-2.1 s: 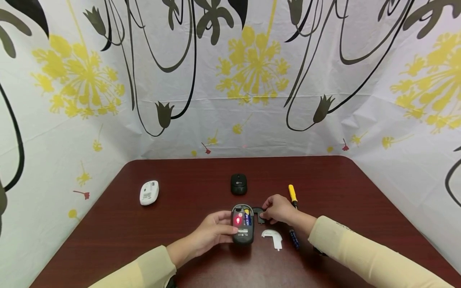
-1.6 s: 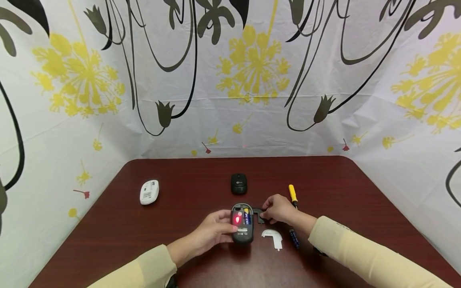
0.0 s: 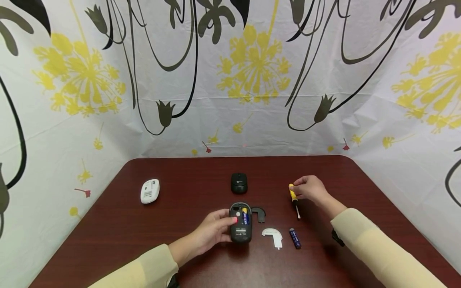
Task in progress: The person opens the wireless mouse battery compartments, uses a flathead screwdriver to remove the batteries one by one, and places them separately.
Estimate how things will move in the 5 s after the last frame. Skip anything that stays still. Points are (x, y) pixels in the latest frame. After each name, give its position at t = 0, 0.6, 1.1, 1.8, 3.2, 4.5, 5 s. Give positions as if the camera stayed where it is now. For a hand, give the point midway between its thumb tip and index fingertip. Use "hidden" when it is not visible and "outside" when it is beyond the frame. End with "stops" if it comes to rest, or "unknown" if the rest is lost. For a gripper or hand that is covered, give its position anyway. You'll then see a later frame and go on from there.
yellow-handled flathead screwdriver: (295, 199) (295, 199) (295, 198) (295, 199) (293, 177) (273, 182) (268, 186)
right hand: (296, 188) (302, 189) (298, 190) (296, 192) (296, 167) (268, 173) (261, 185)

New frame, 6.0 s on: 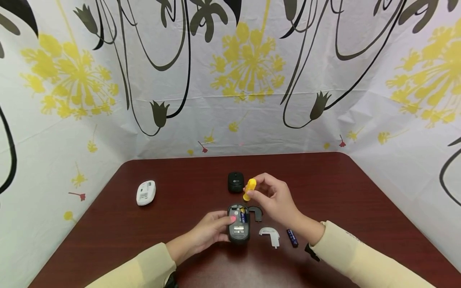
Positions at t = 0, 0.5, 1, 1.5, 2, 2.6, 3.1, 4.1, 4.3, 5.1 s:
yellow-handled flathead screwdriver: (248, 195) (250, 187) (254, 187) (254, 192) (254, 195) (252, 200) (250, 201) (255, 182) (260, 177) (278, 176)
blue and yellow battery: (243, 216) (244, 217) (246, 221) (248, 224) (248, 225) (247, 225) (248, 224) (246, 219) stops
right hand: (252, 191) (255, 178) (260, 173) (261, 180) (258, 184) (256, 189) (255, 191) (264, 169) (269, 165) (286, 163)

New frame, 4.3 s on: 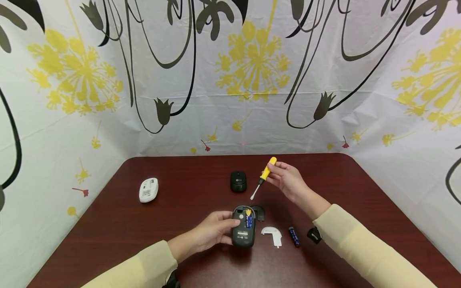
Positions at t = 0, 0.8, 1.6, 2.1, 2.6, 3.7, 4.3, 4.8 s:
yellow-handled flathead screwdriver: (264, 177) (283, 176) (294, 185) (293, 189) stops
right hand: (273, 164) (289, 163) (297, 172) (295, 179) (294, 183) (294, 186) (296, 183) (286, 179)

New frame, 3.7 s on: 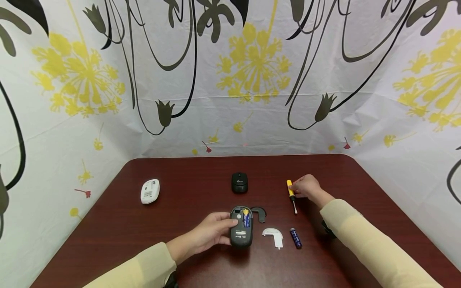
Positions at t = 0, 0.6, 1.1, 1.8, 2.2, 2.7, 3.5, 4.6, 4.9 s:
blue and yellow battery: (246, 218) (247, 218) (246, 218) (247, 218) (248, 219) (249, 222) (249, 224) (253, 201) (261, 193)
right hand: (295, 188) (297, 184) (287, 180) (267, 192) (259, 204) (255, 213) (254, 219) (258, 195) (263, 187)

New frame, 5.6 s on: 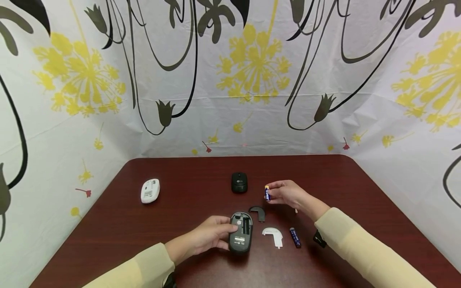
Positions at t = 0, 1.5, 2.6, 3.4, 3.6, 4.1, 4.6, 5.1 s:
blue and yellow battery: (267, 193) (267, 202) stops
left hand: (244, 228) (243, 231) (242, 233) (237, 228) (236, 228) (235, 226) (231, 205) (233, 185)
right hand: (272, 189) (270, 199) (271, 200) (271, 200) (271, 200) (273, 196) (267, 185) (258, 180)

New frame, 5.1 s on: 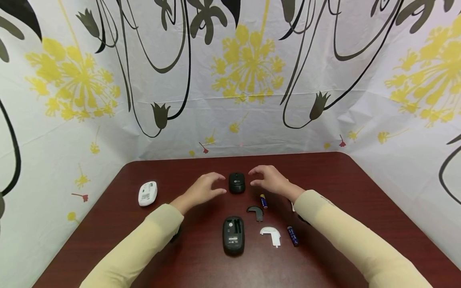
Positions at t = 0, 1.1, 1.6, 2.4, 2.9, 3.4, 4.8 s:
left hand: (229, 185) (234, 184) (236, 184) (236, 184) (237, 183) (236, 179) (237, 178)
right hand: (254, 179) (246, 185) (245, 186) (245, 186) (247, 183) (249, 178) (247, 174)

